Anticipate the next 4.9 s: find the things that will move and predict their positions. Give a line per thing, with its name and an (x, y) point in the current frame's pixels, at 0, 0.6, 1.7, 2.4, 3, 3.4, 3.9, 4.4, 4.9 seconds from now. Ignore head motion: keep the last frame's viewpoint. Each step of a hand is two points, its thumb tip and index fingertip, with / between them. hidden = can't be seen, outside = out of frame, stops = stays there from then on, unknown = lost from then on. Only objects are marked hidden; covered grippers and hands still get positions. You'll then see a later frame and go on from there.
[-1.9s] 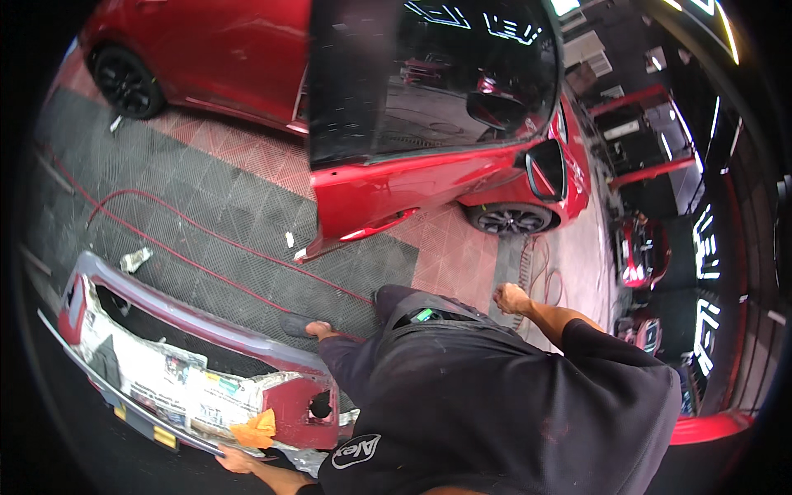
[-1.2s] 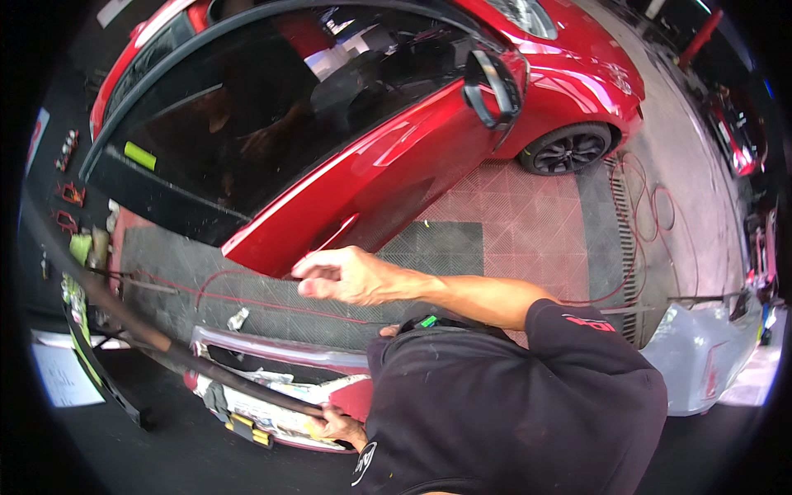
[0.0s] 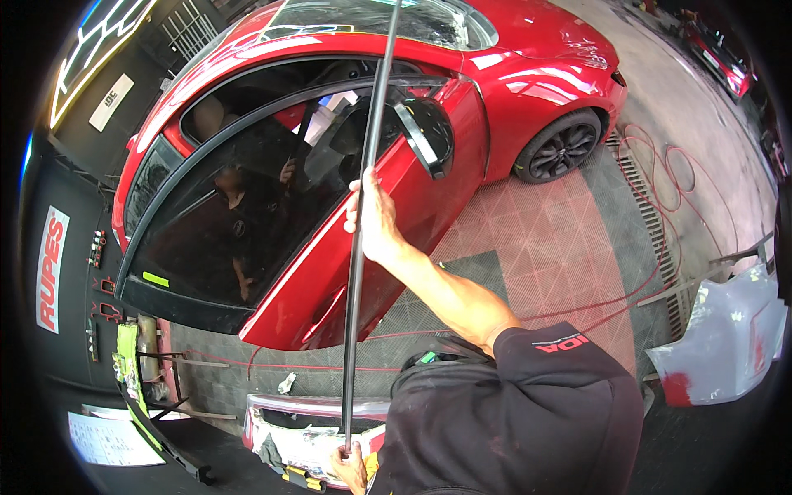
long chrome and black window trim strip: (364, 204) (326, 280) (433, 263) (381, 263) (321, 243) (324, 220) (331, 192) (364, 172) (387, 167)
left hand: (341, 438)/(338, 444) (233, 375)/(236, 308) (375, 356)/(361, 347) (338, 370)/(321, 362) (304, 357)/(293, 350) (277, 322)/(264, 308) (277, 281)/(268, 266) (298, 265)/(294, 247) (315, 278)/(318, 251)
right hand: (374, 169)/(354, 187) (302, 315)/(299, 298) (508, 179)/(504, 174) (563, 336)/(569, 335) (545, 299)/(546, 301) (524, 280)/(526, 274) (509, 153)/(510, 151) (451, 104)/(451, 107) (450, 103)/(453, 105)

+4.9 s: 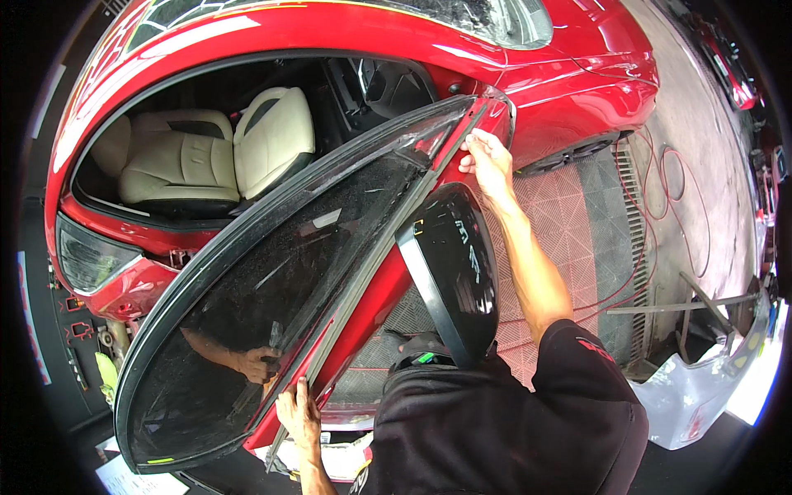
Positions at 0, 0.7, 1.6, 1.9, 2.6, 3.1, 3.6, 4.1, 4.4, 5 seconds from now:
long chrome and black window trim strip: (371, 262) (368, 260) (356, 255) (367, 245) (349, 275) (293, 360) (266, 368) (260, 348) (257, 345) (262, 350)
left hand: (304, 397)/(300, 377) (304, 403)/(298, 385) (298, 398)/(289, 380) (298, 392)/(288, 378) (301, 379)/(290, 372) (308, 359)/(289, 352) (236, 419)/(234, 422) (219, 404)/(221, 396) stops
right hand: (470, 136)/(470, 131) (474, 130)/(485, 117) (473, 127)/(484, 115) (468, 128)/(479, 115) (459, 138)/(471, 117) (383, 335)/(369, 312) (321, 320)/(309, 312) (314, 308)/(302, 303) (306, 317)/(294, 309) (271, 378)/(254, 370)

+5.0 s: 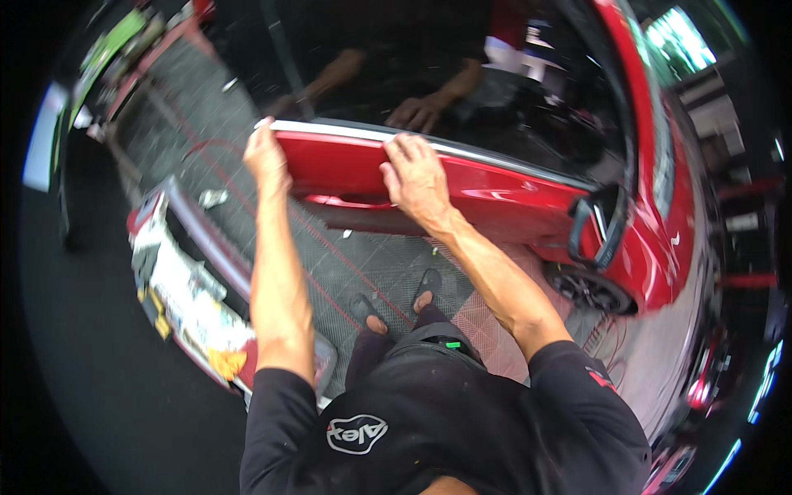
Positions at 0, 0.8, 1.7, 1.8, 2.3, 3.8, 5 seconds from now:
long chrome and black window trim strip: (427, 145) (544, 168) (555, 176) (537, 170) (531, 175) (515, 87) (515, 87)
red car front door with mirror: (445, 166) (445, 166) (445, 166) (445, 166) (445, 166) (430, 152) (459, 146)
left hand: (268, 121)/(272, 118) (374, 180)/(367, 169) (542, 193)/(546, 170) (543, 194)/(546, 170) (512, 193)/(516, 172) (270, 109)/(273, 113) (304, 96)/(272, 103)
right hand: (393, 167)/(400, 144) (571, 281)/(576, 282) (603, 203)/(608, 198) (610, 205)/(616, 201) (613, 216)/(619, 207) (512, 332)/(509, 335) (487, 374)/(483, 376)

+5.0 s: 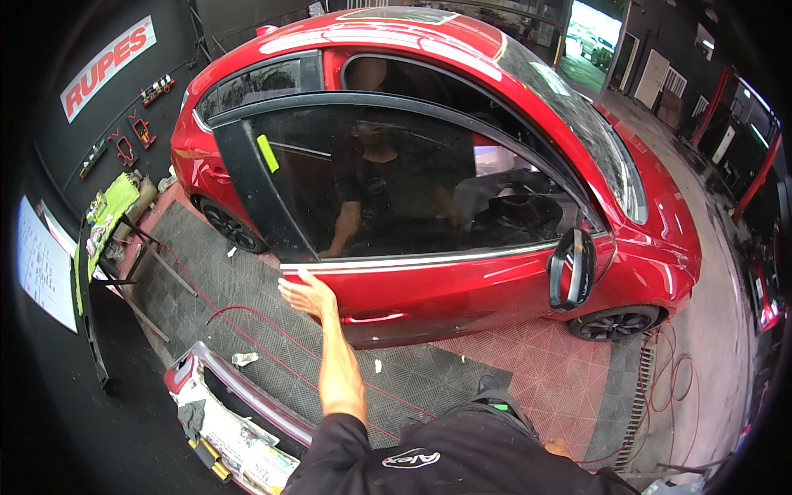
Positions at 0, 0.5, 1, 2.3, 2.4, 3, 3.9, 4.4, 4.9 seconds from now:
red car front door with mirror: (439, 270) (469, 209) stops
yellow-green masking tape strip: (580, 151) (580, 151) (580, 151) (580, 151) (580, 151) (580, 151) (580, 151) (580, 151) (593, 165)
left hand: (304, 267)/(280, 278) (359, 337)/(353, 342) (392, 478)/(391, 479) (431, 379)/(430, 385) (428, 371)/(427, 377) (436, 361)/(434, 366) (563, 299)/(549, 301) (610, 206)/(613, 197) (611, 204)/(611, 200)
right hand: (541, 441)/(539, 444) (553, 422)/(550, 427) (553, 416)/(550, 419) (614, 216)/(612, 215) (615, 215)/(613, 215) (618, 218)/(618, 218) (614, 209)/(611, 207) (612, 210)/(613, 207) (622, 217)/(622, 215)

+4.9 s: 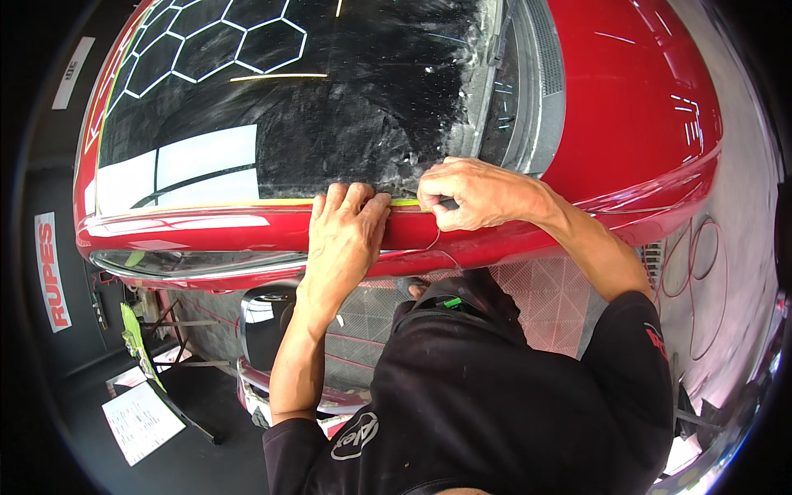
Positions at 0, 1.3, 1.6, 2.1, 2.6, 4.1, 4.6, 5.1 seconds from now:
yellow-green masking tape strip: (266, 202) (271, 201) (275, 202) (257, 206) (233, 201) (207, 188) stops
left hand: (383, 214)/(387, 196) (429, 212)/(423, 200) (423, 203)/(421, 197) (309, 143)/(317, 150) (312, 226)/(315, 221) (332, 307)/(330, 301) (347, 297)/(344, 292) (352, 303)/(348, 296)
right hand: (441, 210)/(440, 205) (444, 186)/(437, 174) (445, 205)/(435, 191) (431, 209)/(423, 193) (401, 204)/(398, 199) (233, 181)/(224, 182) (236, 183)/(228, 180) (232, 184)/(222, 185)

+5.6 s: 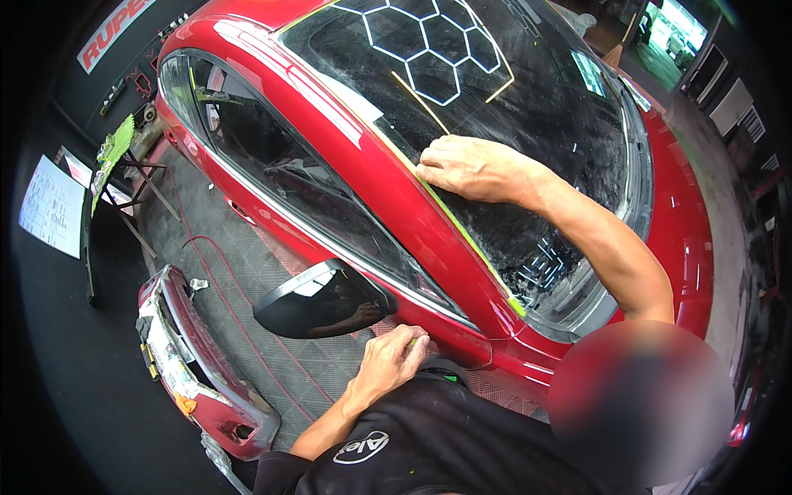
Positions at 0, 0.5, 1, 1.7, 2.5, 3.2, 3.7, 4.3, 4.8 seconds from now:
yellow-green masking tape strip: (406, 162) (406, 162) (409, 160) (418, 154) (405, 153) (407, 167) (396, 155) (371, 131) (343, 108)
left hand: (425, 340)/(422, 333) (418, 338)/(415, 331) (402, 323)/(401, 316) (332, 335)/(331, 331) (364, 158)/(380, 143) (398, 154)/(401, 153) (380, 118)/(379, 129) (344, 42)/(352, 46) outside
right hand: (438, 182)/(430, 172) (440, 181)/(434, 174) (433, 178)/(430, 171) (429, 175)/(436, 186) (423, 171)/(425, 177) (431, 178)/(429, 167) (431, 178)/(429, 172) (446, 141)/(443, 144) (427, 126)/(426, 130)

